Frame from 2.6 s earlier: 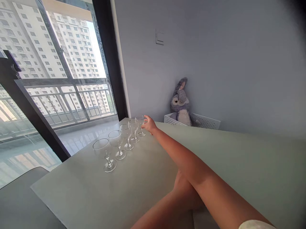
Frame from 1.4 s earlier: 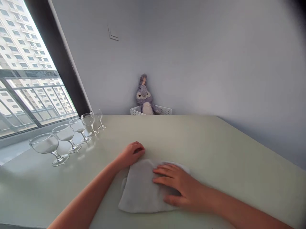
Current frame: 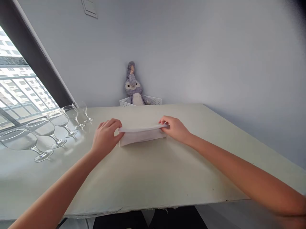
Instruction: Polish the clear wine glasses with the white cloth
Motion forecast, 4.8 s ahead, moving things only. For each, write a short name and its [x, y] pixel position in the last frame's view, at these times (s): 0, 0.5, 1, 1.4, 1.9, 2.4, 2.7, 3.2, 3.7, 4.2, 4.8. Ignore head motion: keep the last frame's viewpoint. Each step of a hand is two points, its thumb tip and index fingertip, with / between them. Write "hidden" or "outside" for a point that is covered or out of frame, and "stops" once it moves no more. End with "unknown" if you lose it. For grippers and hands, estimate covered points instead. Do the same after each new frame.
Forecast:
white cloth: [142, 134] [145, 154] [149, 160] [144, 153] [143, 151] [149, 153] [148, 155] [147, 158] [154, 158] [158, 154] [158, 144]
clear wine glass: [26, 144] [26, 144] [26, 144] [26, 144] [26, 144] [26, 144] [26, 144] [26, 144] [26, 144] [19, 149] [121, 113]
left hand: [121, 132]/[122, 132] [125, 167]/[128, 164] [133, 148]/[141, 144] [129, 142]/[132, 140] [162, 176]/[161, 159] [142, 161]/[149, 152] [131, 161]/[135, 160] [124, 166]/[129, 159] [30, 153]/outside [32, 147]/[11, 147] [125, 120]/[120, 109]
right hand: [164, 129]/[164, 129] [173, 163]/[172, 161] [158, 150]/[151, 147] [164, 140]/[161, 141] [159, 138]/[159, 138] [164, 149]/[160, 148] [169, 156]/[164, 157] [163, 141]/[162, 134] [164, 147]/[170, 147] [170, 137]/[170, 142] [174, 131]/[172, 132]

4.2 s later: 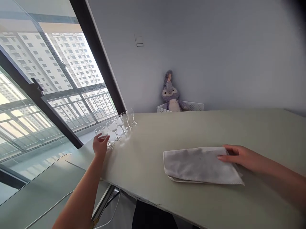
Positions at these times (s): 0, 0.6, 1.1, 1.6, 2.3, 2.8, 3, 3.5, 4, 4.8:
white cloth: [200, 165] [202, 153] [224, 130] [208, 150] [215, 149] [215, 154] [218, 150] [217, 149] [216, 148] [234, 142]
clear wine glass: [104, 136] [162, 118] [193, 144] [189, 149] [197, 151] [197, 155] [200, 154] [194, 148] [193, 148] [195, 143]
left hand: [109, 136]/[101, 134] [166, 124]/[161, 114] [186, 145]/[186, 139] [177, 146]/[184, 134] [187, 153]/[186, 145] [192, 157]/[192, 146] [190, 156]/[192, 142] [189, 151]/[189, 141] [189, 151]/[187, 141] [193, 148]/[186, 138]
right hand: [217, 148]/[217, 154] [223, 142]/[221, 143] [220, 144]/[215, 148] [216, 143]/[204, 146] [215, 145]/[219, 151] [204, 164]/[202, 156] [214, 145]/[216, 158] [205, 171]/[198, 153] [214, 153]/[210, 160] [238, 129]/[229, 134]

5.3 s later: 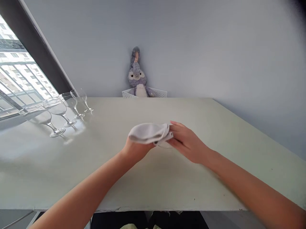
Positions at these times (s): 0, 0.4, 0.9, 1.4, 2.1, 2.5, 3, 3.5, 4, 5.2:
white cloth: [151, 134] [168, 133] [161, 139] [180, 125] [171, 122] [169, 136] [170, 150] [168, 130] [170, 135] [164, 152]
clear wine glass: [157, 128] [154, 125] [157, 128] [160, 131] [164, 108] [162, 115] [168, 115] [153, 110] [148, 112] [153, 118]
right hand: [167, 137]/[163, 144] [178, 125]/[170, 129] [167, 146]/[164, 149] [192, 112]/[187, 119] [173, 127]/[170, 124] [167, 136]/[167, 137] [172, 137]/[176, 140] [184, 115]/[179, 116] [171, 139]/[162, 128] [168, 144]/[158, 140]

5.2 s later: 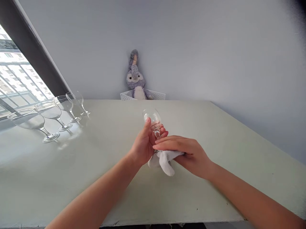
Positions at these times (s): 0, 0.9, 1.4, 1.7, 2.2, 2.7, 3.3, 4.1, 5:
white cloth: [165, 160] [164, 154] [170, 157] [247, 145] [245, 170] [251, 166] [232, 171] [133, 176] [129, 180]
clear wine glass: [153, 123] [151, 124] [147, 115] [155, 108] [215, 97] [213, 102] stops
left hand: [149, 117]/[162, 123] [146, 118]/[158, 123] [141, 114]/[153, 113] [157, 112]/[156, 105] [224, 101]/[212, 96] [222, 103]/[210, 99] [219, 132]/[227, 147] [124, 151]/[129, 155] [32, 133]/[4, 135]
right hand: [169, 151]/[158, 147] [160, 151]/[164, 152] [180, 126]/[173, 134] [254, 117]/[227, 119] [268, 163]/[257, 167] [259, 157]/[257, 175] [260, 153]/[242, 152] [167, 147]/[163, 153] [149, 161]/[152, 161]

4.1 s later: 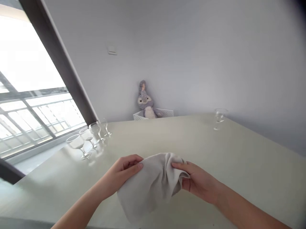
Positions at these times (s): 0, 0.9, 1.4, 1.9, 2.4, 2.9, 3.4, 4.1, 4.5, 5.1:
white cloth: [151, 183] [147, 191] [149, 194] [196, 125] [185, 143] [183, 151] [186, 144] [201, 164] [201, 171] [210, 159]
clear wine glass: [79, 145] [79, 145] [77, 149] [136, 139] [173, 143] [169, 152] [170, 148] [180, 163] [183, 169] [173, 164]
left hand: [143, 162]/[146, 167] [80, 152]/[65, 154] [81, 148]/[82, 148] [135, 146]/[136, 149] [160, 146]/[164, 141] [163, 158]/[156, 165] [162, 155]/[159, 158] [169, 167]/[174, 156] [167, 175]/[175, 162] [163, 172]/[161, 177]
right hand: [175, 160]/[173, 165] [163, 174]/[165, 174] [164, 178]/[162, 180] [194, 136]/[195, 139] [184, 135]/[179, 140] [183, 149]/[181, 158] [185, 148]/[189, 161] [199, 165]/[206, 179] [201, 173]/[190, 174] [207, 179]/[196, 175]

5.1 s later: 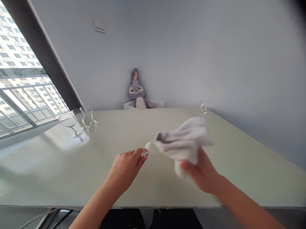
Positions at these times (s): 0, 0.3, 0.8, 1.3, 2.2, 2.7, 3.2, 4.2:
white cloth: [184, 142] [155, 137] [156, 137] [148, 129] [145, 140] [151, 147] [151, 160] [150, 137]
clear wine glass: [152, 148] [153, 151] [150, 144] [148, 143] [138, 135] [139, 135] [141, 135] [131, 122]
left hand: [143, 156]/[140, 160] [145, 159]/[146, 158] [146, 155]/[148, 158] [146, 155]/[147, 154] [144, 144]/[133, 130] unknown
right hand: [178, 159]/[171, 157] [158, 132]/[170, 149] [153, 153]/[149, 136] [146, 133]/[144, 136] [152, 135]/[144, 136] [145, 150]/[148, 153] [153, 157]/[152, 156] [158, 146]/[154, 131]

